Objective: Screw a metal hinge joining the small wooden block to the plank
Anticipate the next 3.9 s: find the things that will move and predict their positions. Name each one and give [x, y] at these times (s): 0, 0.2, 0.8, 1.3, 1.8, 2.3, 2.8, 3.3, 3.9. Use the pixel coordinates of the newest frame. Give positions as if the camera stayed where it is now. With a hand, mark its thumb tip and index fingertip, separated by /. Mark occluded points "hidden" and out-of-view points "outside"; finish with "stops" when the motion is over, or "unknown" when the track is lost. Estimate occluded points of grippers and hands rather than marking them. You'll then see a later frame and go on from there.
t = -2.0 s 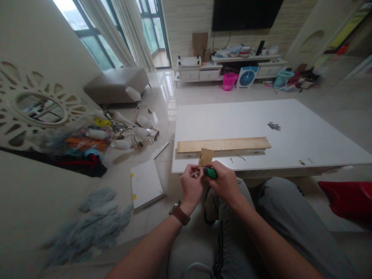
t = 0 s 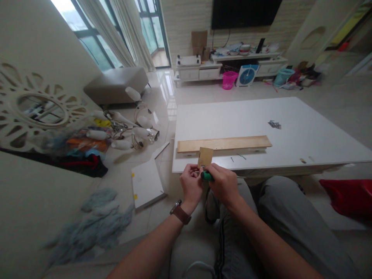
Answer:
green-handled screwdriver: [206, 176] [208, 175] [209, 177] [250, 158] [243, 160] [241, 157] [234, 155] [251, 148] [260, 147]
small wooden block: [205, 156] [205, 156] [205, 155] [202, 158] [203, 159] [206, 161] [218, 165] [233, 144] [233, 144]
metal hinge: [202, 167] [203, 168] [202, 167] [203, 168] [205, 169] [209, 170] [218, 176] [215, 177] [214, 175]
left hand: [204, 167]/[200, 170] [203, 168]/[200, 170] [202, 166]/[200, 168] [200, 165]/[198, 168] [203, 165]/[198, 169] [205, 168]/[201, 171] [216, 172]/[211, 173] [215, 173]/[209, 172] [216, 176]/[209, 170]
right hand: [205, 170]/[205, 174] [206, 171]/[204, 172] [209, 172]/[204, 172] [244, 159]/[242, 158] [238, 160]/[236, 159] [236, 158]/[236, 158] [224, 161]/[225, 160] [237, 144]/[242, 144] [254, 135]/[256, 136]

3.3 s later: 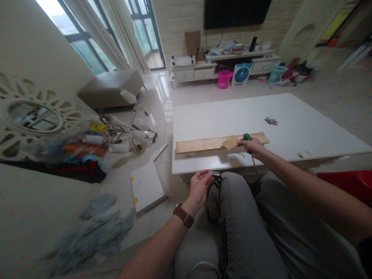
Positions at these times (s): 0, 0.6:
green-handled screwdriver: [249, 146] [258, 144]
right hand: [235, 142]/[240, 141] [251, 133]/[254, 133]

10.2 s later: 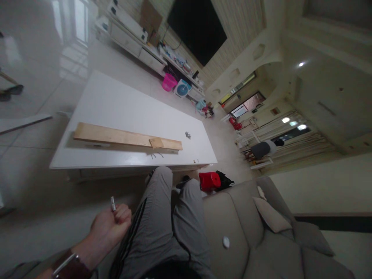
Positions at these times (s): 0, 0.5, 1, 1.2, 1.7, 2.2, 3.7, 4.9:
green-handled screwdriver: hidden hidden [219, 208] [162, 177] [134, 185] [132, 187] [128, 189] [127, 190]
metal hinge: hidden [116, 206] [140, 188] [128, 181] [128, 175] [127, 177] [123, 180] [124, 180]

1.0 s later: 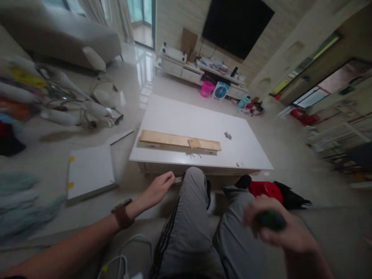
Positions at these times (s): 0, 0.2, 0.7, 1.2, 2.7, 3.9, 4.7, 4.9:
green-handled screwdriver: [269, 221] [196, 172] [175, 178] [174, 180] [171, 181] stops
metal hinge: [178, 180] [169, 173] [170, 168] [169, 170] [167, 172] stops
left hand: [176, 177]/[171, 185] [170, 170]/[165, 178] [173, 167]/[166, 171] [170, 172]/[168, 172] [169, 176]/[171, 172] [170, 176]/[169, 174] stops
right hand: [245, 203]/[237, 201] [202, 155]/[198, 162] [178, 164]/[174, 168] [171, 171]/[171, 170] [168, 171]/[168, 172] stops

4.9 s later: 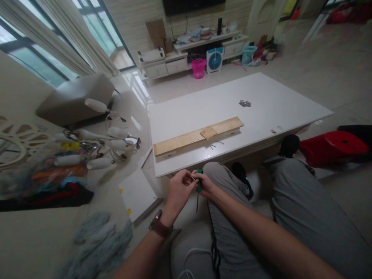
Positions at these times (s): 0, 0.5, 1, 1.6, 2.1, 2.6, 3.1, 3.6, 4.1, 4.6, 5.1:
left hand: [196, 181]/[193, 180] [196, 179]/[192, 179] [194, 178]/[191, 180] [191, 173]/[188, 177] [185, 172]/[187, 171] [187, 173]/[188, 172] stops

